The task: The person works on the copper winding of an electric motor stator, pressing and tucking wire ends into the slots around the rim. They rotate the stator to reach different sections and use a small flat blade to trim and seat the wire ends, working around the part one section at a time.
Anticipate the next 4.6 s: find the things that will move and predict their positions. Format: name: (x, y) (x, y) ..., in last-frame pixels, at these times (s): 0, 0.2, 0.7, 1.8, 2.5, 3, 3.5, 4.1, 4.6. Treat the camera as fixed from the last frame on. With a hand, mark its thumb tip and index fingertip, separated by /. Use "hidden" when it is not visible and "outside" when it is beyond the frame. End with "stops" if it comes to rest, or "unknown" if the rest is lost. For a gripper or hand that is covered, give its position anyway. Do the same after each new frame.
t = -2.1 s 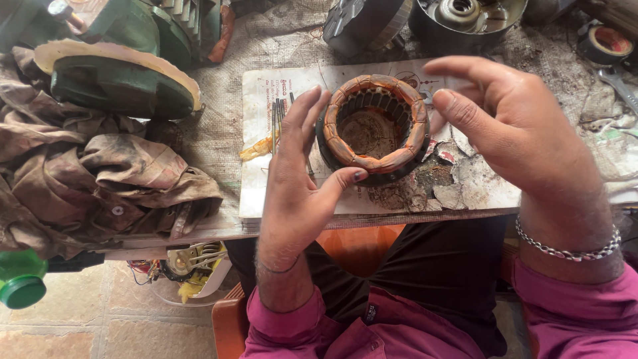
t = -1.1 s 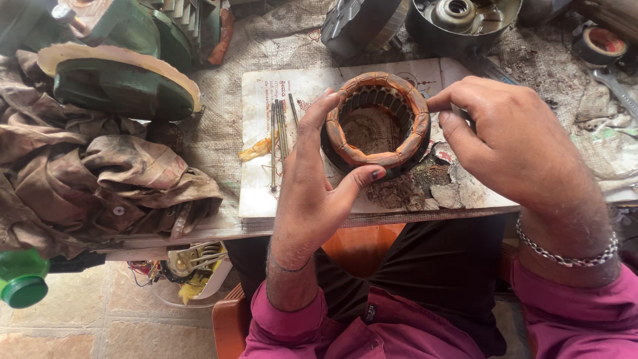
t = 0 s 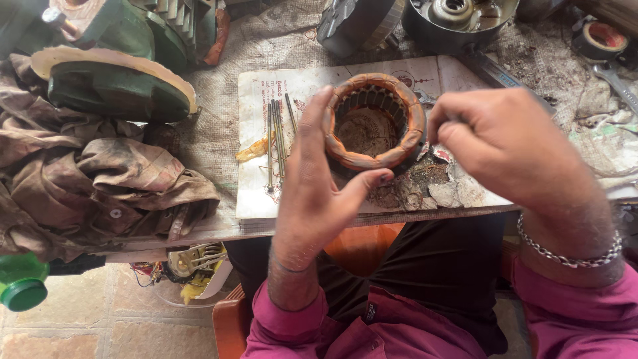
copper-wound motor stator: (374, 126) (369, 125) (363, 121) (363, 121) (359, 119) (358, 117) (364, 120) stops
small flat metal blade: hidden hidden hidden (444, 109) (456, 110) hidden hidden hidden (463, 107)
left hand: (394, 171)/(323, 91) (383, 174)/(303, 94) (379, 171)/(304, 90) (390, 162)/(332, 115) (373, 163)/(303, 97) (376, 160)/(292, 100) (387, 163)/(287, 96) (381, 158)/(298, 91) (371, 159)/(323, 88)
right hand: (449, 120)/(438, 120) (463, 97)/(446, 89) (437, 120)/(423, 108) (432, 117)/(407, 80) (453, 122)/(421, 103) (445, 120)/(408, 72) (452, 111)/(416, 65) (442, 109)/(420, 57) (445, 118)/(433, 70)

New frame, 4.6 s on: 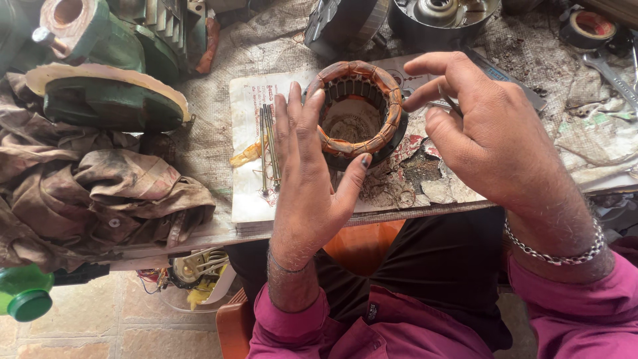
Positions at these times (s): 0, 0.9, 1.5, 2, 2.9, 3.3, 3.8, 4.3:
small flat metal blade: (451, 103) (446, 94) (432, 95) (390, 114) (373, 143) (373, 147) (365, 148) (405, 119)
left hand: (363, 158)/(310, 91) (369, 161)/(308, 89) (367, 161)/(316, 101) (366, 162)/(344, 117) (351, 156)/(346, 136) (350, 159)/(321, 106) (351, 161)/(313, 102) (377, 160)/(359, 136)
right hand: (433, 114)/(419, 67) (438, 108)/(417, 72) (434, 101)/(447, 86) (411, 124)/(406, 108) (387, 164)/(382, 129) (378, 161)/(375, 133) (377, 167)/(370, 140) (404, 144)/(414, 106)

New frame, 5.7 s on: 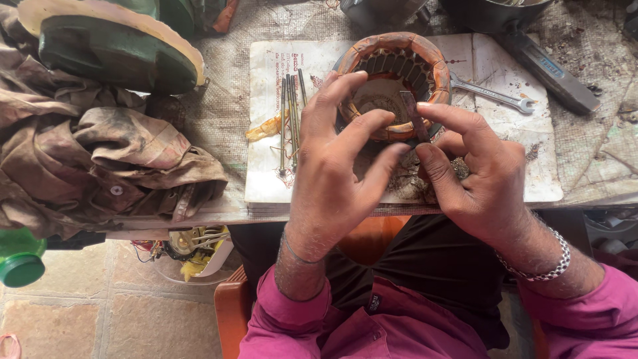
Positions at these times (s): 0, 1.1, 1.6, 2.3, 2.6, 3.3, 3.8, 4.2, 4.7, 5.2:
small flat metal blade: (415, 117) (408, 131) (395, 120) (396, 121) (399, 124) (403, 127) (399, 125) (407, 133) (424, 142) (429, 141)
left hand: (391, 152)/(386, 123) (390, 146)/(347, 78) (393, 147)/(330, 65) (393, 144)/(328, 65) (393, 144)/(328, 62) (394, 146)/(330, 64) (394, 146)/(330, 66) (396, 143)/(319, 62) (396, 142)/(320, 63) (396, 142)/(332, 67)
right hand: (421, 148)/(428, 105) (424, 152)/(425, 130) (420, 153)/(412, 126) (418, 156)/(412, 126) (423, 162)/(413, 133) (428, 167)/(421, 140) (425, 169)/(418, 141) (435, 178)/(426, 148) (456, 173)/(448, 138) (462, 170)/(448, 136)

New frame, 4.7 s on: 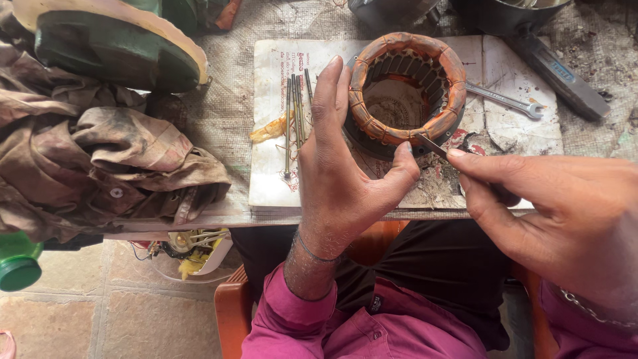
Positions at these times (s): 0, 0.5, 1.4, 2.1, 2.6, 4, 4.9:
small flat metal blade: (435, 148) (438, 147) (455, 139) (446, 142) (428, 142) (414, 124) (412, 122)
left hand: (405, 147)/(330, 66) (405, 147)/(343, 70) (399, 148)/(412, 129) (393, 143)/(411, 123) (394, 153)/(393, 117) (398, 152)/(374, 121) (398, 151)/(374, 122)
right hand: (466, 180)/(459, 145) (472, 177)/(458, 142) (491, 154)/(473, 134) (484, 160)/(467, 142) (466, 166)/(453, 140) (445, 157)/(434, 127) (440, 156)/(432, 126)

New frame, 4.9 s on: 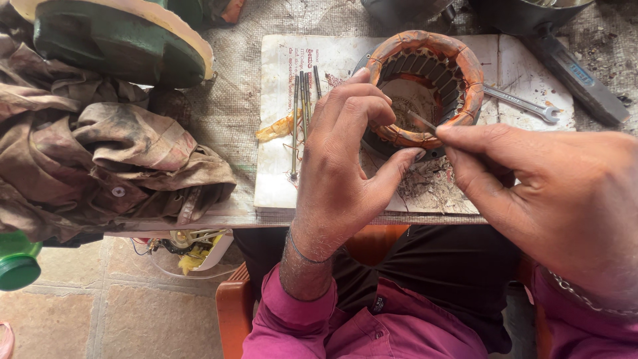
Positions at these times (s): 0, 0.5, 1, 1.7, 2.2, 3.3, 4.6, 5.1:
small flat metal blade: (425, 124) (422, 127) (417, 126) (420, 127) (414, 119) (456, 126) (477, 94) (450, 155)
left hand: (408, 153)/(385, 124) (409, 154)/(385, 125) (408, 152)/(383, 132) (407, 152)/(386, 138) (410, 150)/(391, 138) (410, 151)/(399, 137) (421, 146)/(415, 135) (415, 154)/(407, 140)
right hand: (452, 160)/(446, 128) (454, 166)/(445, 134) (448, 177)/(442, 144) (450, 179)/(440, 146) (440, 169)/(434, 139) (457, 144)/(446, 122) (505, 133)/(498, 87) (484, 173)/(458, 144)

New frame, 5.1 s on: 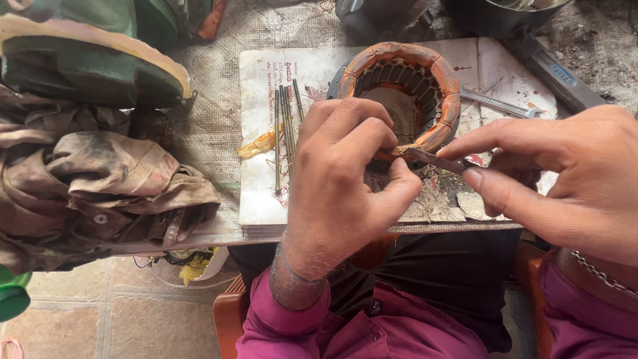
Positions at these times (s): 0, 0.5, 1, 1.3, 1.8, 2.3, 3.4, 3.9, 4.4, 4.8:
small flat metal blade: (436, 161) (436, 155) (423, 150) (420, 150) (417, 150) (412, 149) (451, 114) (454, 117) (444, 125) (450, 124)
left hand: (398, 164)/(388, 151) (394, 163)/(390, 145) (397, 163)/(392, 139) (401, 163)/(391, 142) (402, 162)/(392, 143) (399, 160)/(395, 141) (400, 161)/(394, 157) (386, 180)/(386, 169) (397, 190)/(402, 159) (392, 180)/(389, 177)
right hand: (470, 177)/(443, 149) (468, 167)/(453, 146) (451, 155)/(440, 144) (443, 156)/(432, 135) (437, 159)/(421, 137) (427, 161)/(416, 136) (462, 119)/(478, 95) (465, 121)/(477, 108) (456, 134)/(464, 125) (460, 127)/(472, 123)

